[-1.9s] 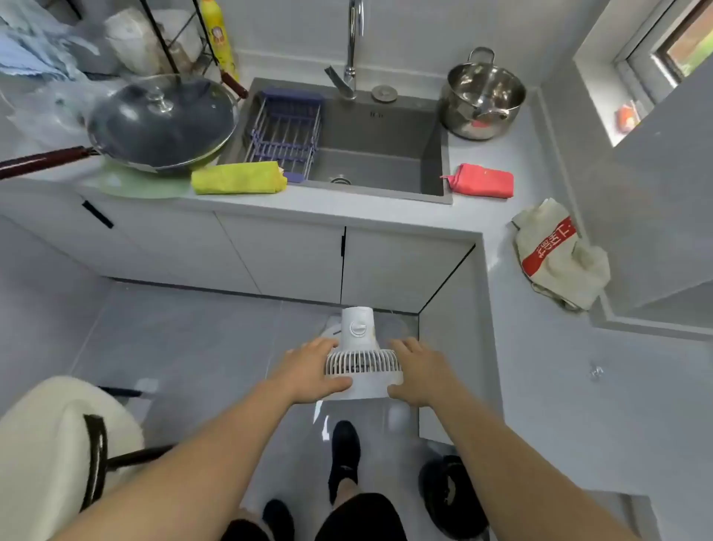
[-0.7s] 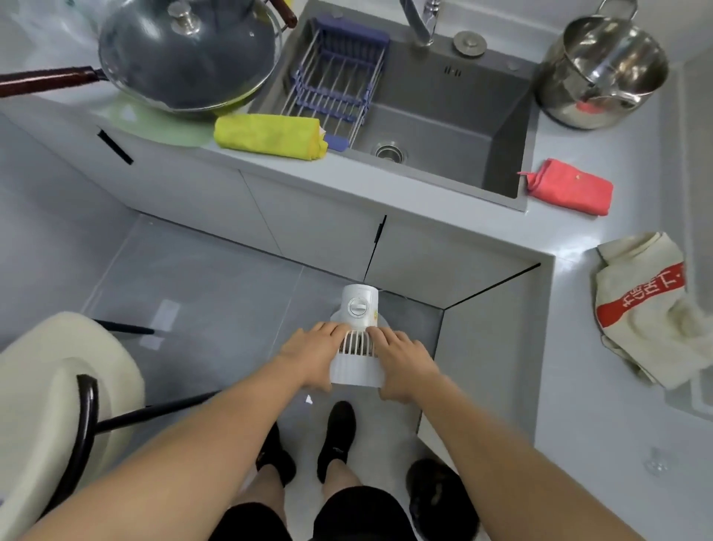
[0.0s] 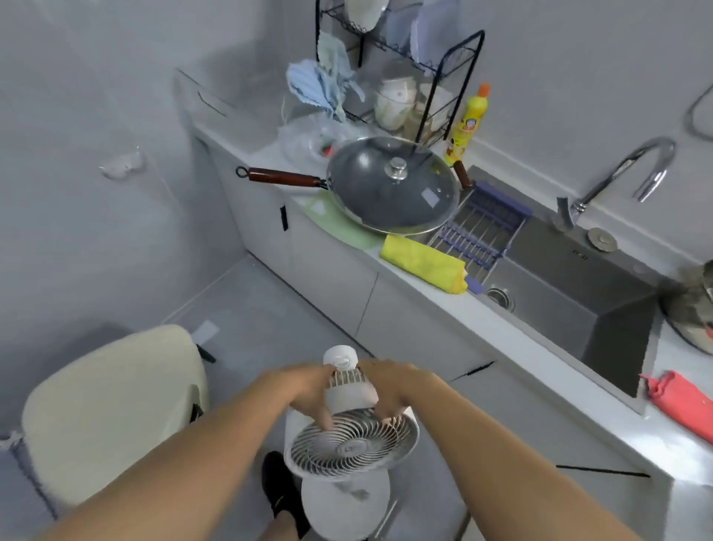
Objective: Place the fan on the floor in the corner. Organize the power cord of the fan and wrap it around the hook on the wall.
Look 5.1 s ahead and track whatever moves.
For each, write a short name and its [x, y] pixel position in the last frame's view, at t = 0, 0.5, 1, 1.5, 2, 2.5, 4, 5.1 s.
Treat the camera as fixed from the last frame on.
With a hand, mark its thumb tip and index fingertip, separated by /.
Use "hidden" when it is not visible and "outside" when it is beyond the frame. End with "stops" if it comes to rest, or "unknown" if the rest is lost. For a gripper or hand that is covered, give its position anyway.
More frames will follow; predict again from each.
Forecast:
white pedestal fan: [350, 418] [242, 318] [196, 242] [173, 200] [176, 177] [186, 177] [183, 197] [185, 213]
left hand: [330, 435]/[339, 381] [224, 334]/[240, 291] [183, 259]/[182, 230] [161, 217]/[157, 197] [166, 202]/[166, 178] [186, 201]/[180, 181] [195, 176]/[205, 185] [199, 211]/[202, 215]
right hand: [378, 423]/[359, 374] [277, 313]/[256, 274] [232, 234]/[199, 213] [203, 191]/[173, 178] [208, 184]/[187, 166] [219, 185]/[193, 166] [193, 176]/[203, 177] [208, 190]/[216, 192]

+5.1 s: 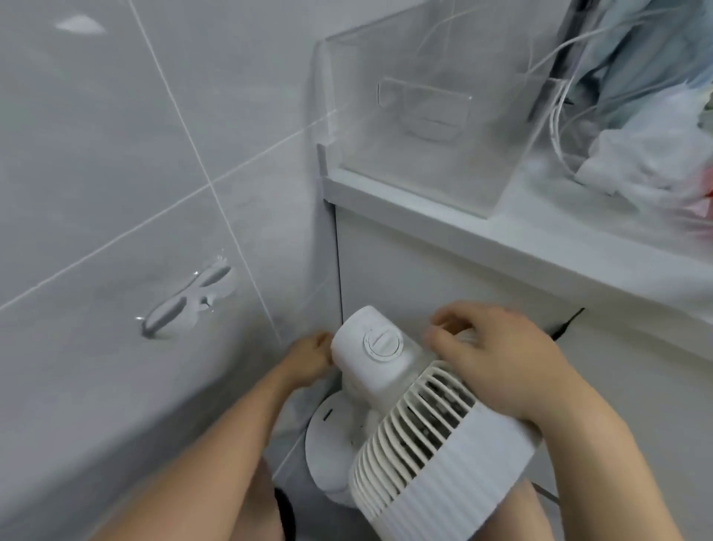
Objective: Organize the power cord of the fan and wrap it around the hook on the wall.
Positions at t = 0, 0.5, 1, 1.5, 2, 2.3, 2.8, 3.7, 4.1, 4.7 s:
white pedestal fan: [412, 429] [410, 501] outside stops
white fan power cord: hidden hidden hidden [362, 337] [368, 345] [346, 329] [332, 312] [327, 257] [317, 273] [321, 282]
left hand: [334, 350]/[336, 355] [350, 328]/[352, 336] [357, 347]/[331, 306] [360, 332]/[352, 303] [365, 335]/[361, 364] [347, 323]/[325, 354] [313, 338]/[298, 369] [319, 249]/[326, 269] [313, 248]/[326, 263] [301, 293]/[312, 318]
right hand: [428, 327]/[428, 323] [419, 381]/[425, 389] [395, 360]/[402, 360] [372, 359]/[378, 350] [379, 365]/[385, 367] [354, 317]/[375, 317] [365, 299]/[383, 311] [335, 327]/[340, 321] [326, 301]/[302, 304] [348, 269]/[340, 271]

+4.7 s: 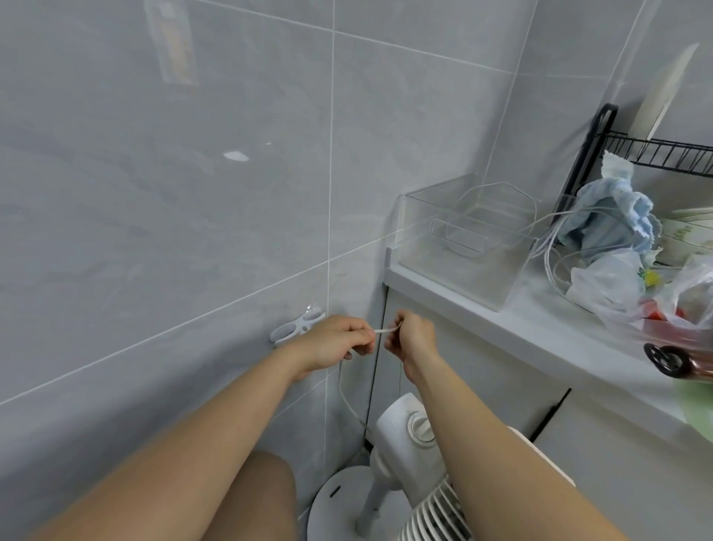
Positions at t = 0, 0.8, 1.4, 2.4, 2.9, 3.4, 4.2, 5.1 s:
white pedestal fan: [412, 474] [446, 486] [458, 507] [421, 515] [421, 515] [421, 515] [457, 513] [403, 448]
white fan power cord: [381, 331] [406, 355] [425, 281] [393, 301] [386, 246] [357, 306] [374, 270] [340, 344]
left hand: [370, 334]/[374, 350] [402, 311]/[395, 333] [448, 304]/[430, 312] [416, 285]/[408, 311] [354, 305]/[350, 314] [391, 363]/[396, 382] [393, 237]/[405, 258] [344, 290]/[328, 305]
right hand: [398, 329]/[393, 328] [401, 447]/[416, 392] [413, 443]/[436, 388] [340, 376]/[348, 360] [438, 297]/[425, 321] [391, 336]/[400, 349] [400, 456]/[422, 409] [331, 387]/[316, 355]

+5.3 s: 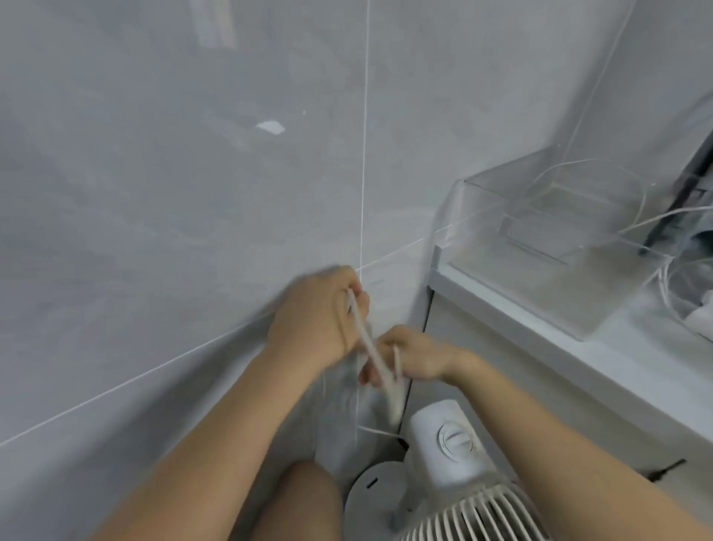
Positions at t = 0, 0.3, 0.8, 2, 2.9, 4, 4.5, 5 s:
white pedestal fan: [451, 485] [451, 485] [451, 485] [451, 485] [449, 522] [478, 532] [475, 516] [471, 511]
white fan power cord: [371, 351] [378, 329] [323, 303] [337, 326] [322, 359] [330, 373] [352, 337] [346, 354]
left hand: [363, 292]/[358, 296] [317, 344]/[317, 321] [321, 373]/[303, 341] [310, 317]/[291, 338] [291, 321]/[273, 341] [303, 322]/[286, 342] [333, 303]/[324, 320] [315, 299]/[309, 320]
right hand: [358, 349]/[369, 377] [382, 290]/[390, 305] [341, 300]/[352, 304] [361, 347]/[369, 364] [398, 484]/[410, 413] [416, 482]/[398, 412] [345, 383]/[366, 389] [403, 479]/[415, 413]

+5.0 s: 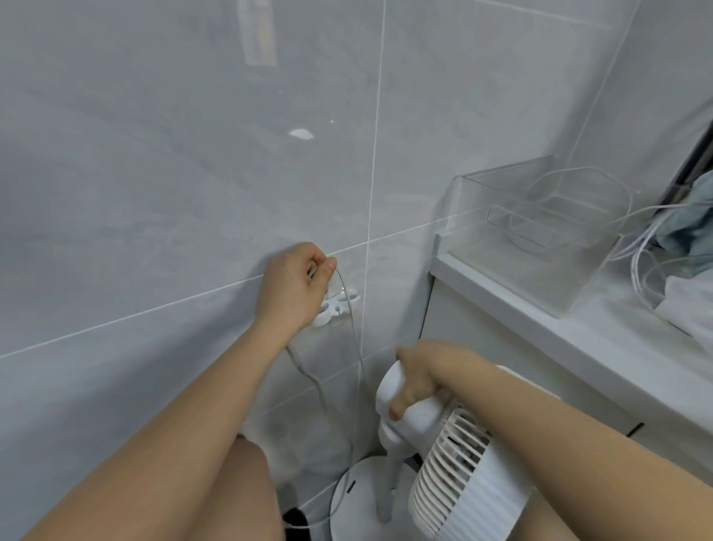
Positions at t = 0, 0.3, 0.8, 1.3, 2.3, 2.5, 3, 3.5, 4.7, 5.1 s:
white pedestal fan: [448, 455] [423, 472] [405, 466] [399, 445] stops
white fan power cord: [350, 307] [346, 310] [340, 306] [358, 287] [340, 289] [332, 292] [317, 298] [321, 308] [349, 361] [355, 352]
left hand: [328, 259]/[322, 275] [329, 260]/[323, 275] [325, 262]/[317, 274] [340, 253]/[332, 266] [313, 285]/[306, 293] [307, 284]/[303, 293] [284, 296]/[283, 304] [298, 340]/[297, 362] [322, 291]/[319, 295] [331, 287]/[321, 292]
right hand: [390, 417]/[407, 374] [370, 431]/[406, 402] [358, 415]/[397, 384] [364, 324]/[364, 337] [361, 294]/[362, 300] [349, 294]/[356, 297] [353, 297]/[356, 298] [346, 297]/[350, 339] [339, 333]/[340, 347] [340, 338]/[341, 348]

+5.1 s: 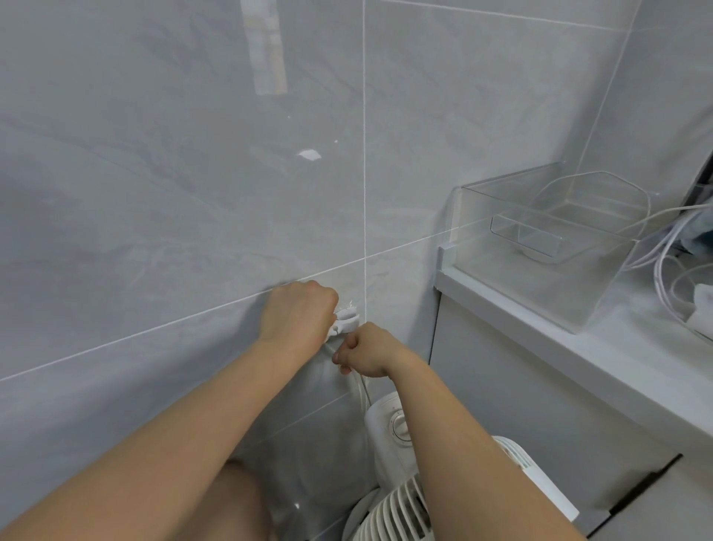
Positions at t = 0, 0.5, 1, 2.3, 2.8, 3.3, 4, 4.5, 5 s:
white fan power cord: [354, 374] [353, 344] [355, 350] [322, 323] [320, 324] [329, 340] [339, 354] [351, 341] [347, 334]
left hand: [328, 306]/[317, 311] [319, 317]/[315, 321] [314, 319]/[311, 318] [299, 330]/[304, 320] [297, 349]/[291, 352] [326, 355]/[326, 365] [338, 359]/[345, 366] [316, 362]/[329, 333] [279, 363]/[311, 323]
right hand: [340, 359]/[342, 370] [368, 352]/[373, 363] [367, 306]/[375, 320] [330, 314]/[331, 329] [360, 315]/[344, 315] [359, 359]/[353, 368] [340, 374]/[345, 380] [359, 338]/[369, 359] [354, 307]/[362, 325]

